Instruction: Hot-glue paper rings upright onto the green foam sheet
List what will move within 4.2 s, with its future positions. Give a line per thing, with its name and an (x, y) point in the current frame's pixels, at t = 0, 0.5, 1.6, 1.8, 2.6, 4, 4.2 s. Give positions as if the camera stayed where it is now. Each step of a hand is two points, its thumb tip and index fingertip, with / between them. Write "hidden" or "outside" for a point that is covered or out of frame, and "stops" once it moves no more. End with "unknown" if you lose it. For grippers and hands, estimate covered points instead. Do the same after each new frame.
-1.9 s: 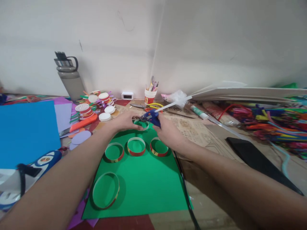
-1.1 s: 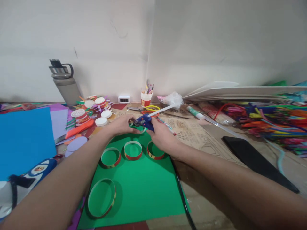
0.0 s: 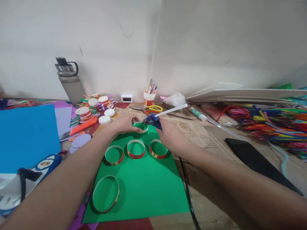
blue hot glue gun: (153, 119) (160, 120) (163, 120) stops
right hand: (156, 128)/(154, 120) (158, 128)/(157, 123) (161, 128)/(162, 125) stops

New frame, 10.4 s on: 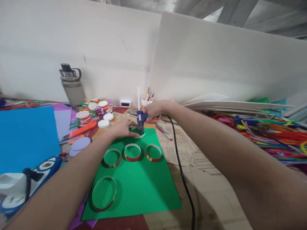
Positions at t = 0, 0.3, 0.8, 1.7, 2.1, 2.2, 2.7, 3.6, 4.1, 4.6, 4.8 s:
blue hot glue gun: (141, 118) (141, 118) (143, 117) (149, 118) (150, 117) (152, 116) (151, 122) (154, 121) (151, 123) stops
left hand: (140, 136)/(138, 127) (140, 136)/(138, 126) (140, 136)/(139, 127) (140, 135)/(138, 125) (140, 134)/(139, 125) (139, 130)/(138, 124) (132, 123)/(130, 124) (135, 130)/(133, 128) (135, 131)/(133, 129) stops
right hand: (151, 120)/(150, 121) (151, 120)/(149, 121) (153, 120)/(150, 119) (154, 124)/(154, 123) (155, 124)/(154, 123) (155, 123)/(154, 122) (153, 129)/(153, 126) (152, 130)/(154, 127) (149, 131)/(151, 128) stops

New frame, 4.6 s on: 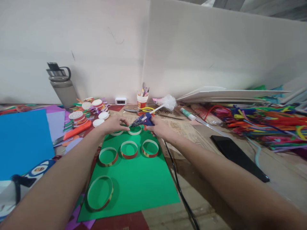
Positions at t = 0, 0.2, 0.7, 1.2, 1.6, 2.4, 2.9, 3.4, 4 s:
left hand: (131, 130)/(129, 127) (131, 130)/(129, 127) (131, 130)/(129, 127) (131, 130)/(128, 127) (131, 130)/(129, 127) (131, 130)/(129, 127) (133, 127)/(131, 123) (135, 132)/(135, 125) (136, 133)/(136, 123)

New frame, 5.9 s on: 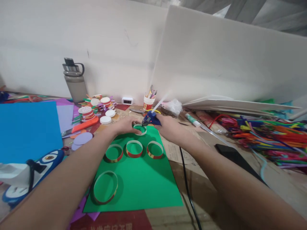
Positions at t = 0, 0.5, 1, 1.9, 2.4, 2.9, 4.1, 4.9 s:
blue hot glue gun: (151, 118) (142, 119) (141, 118) (139, 120) (139, 120) (141, 119) (158, 119) (163, 123)
right hand: (154, 125)/(154, 122) (151, 123)/(148, 121) (149, 122)/(148, 122) (148, 122)/(146, 122) (147, 122)/(146, 121) (148, 120)/(146, 119) (159, 127)/(158, 123) (161, 129)/(163, 130)

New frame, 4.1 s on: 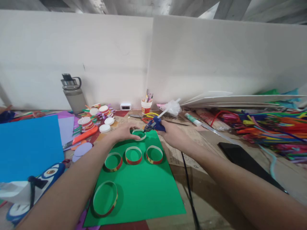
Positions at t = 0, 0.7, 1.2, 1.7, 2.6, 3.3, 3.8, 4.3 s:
blue hot glue gun: (155, 123) (161, 127) stops
right hand: (157, 131)/(156, 127) (159, 133)/(162, 133) (158, 133)/(162, 133) (158, 134)/(162, 134) (157, 134)/(161, 134) stops

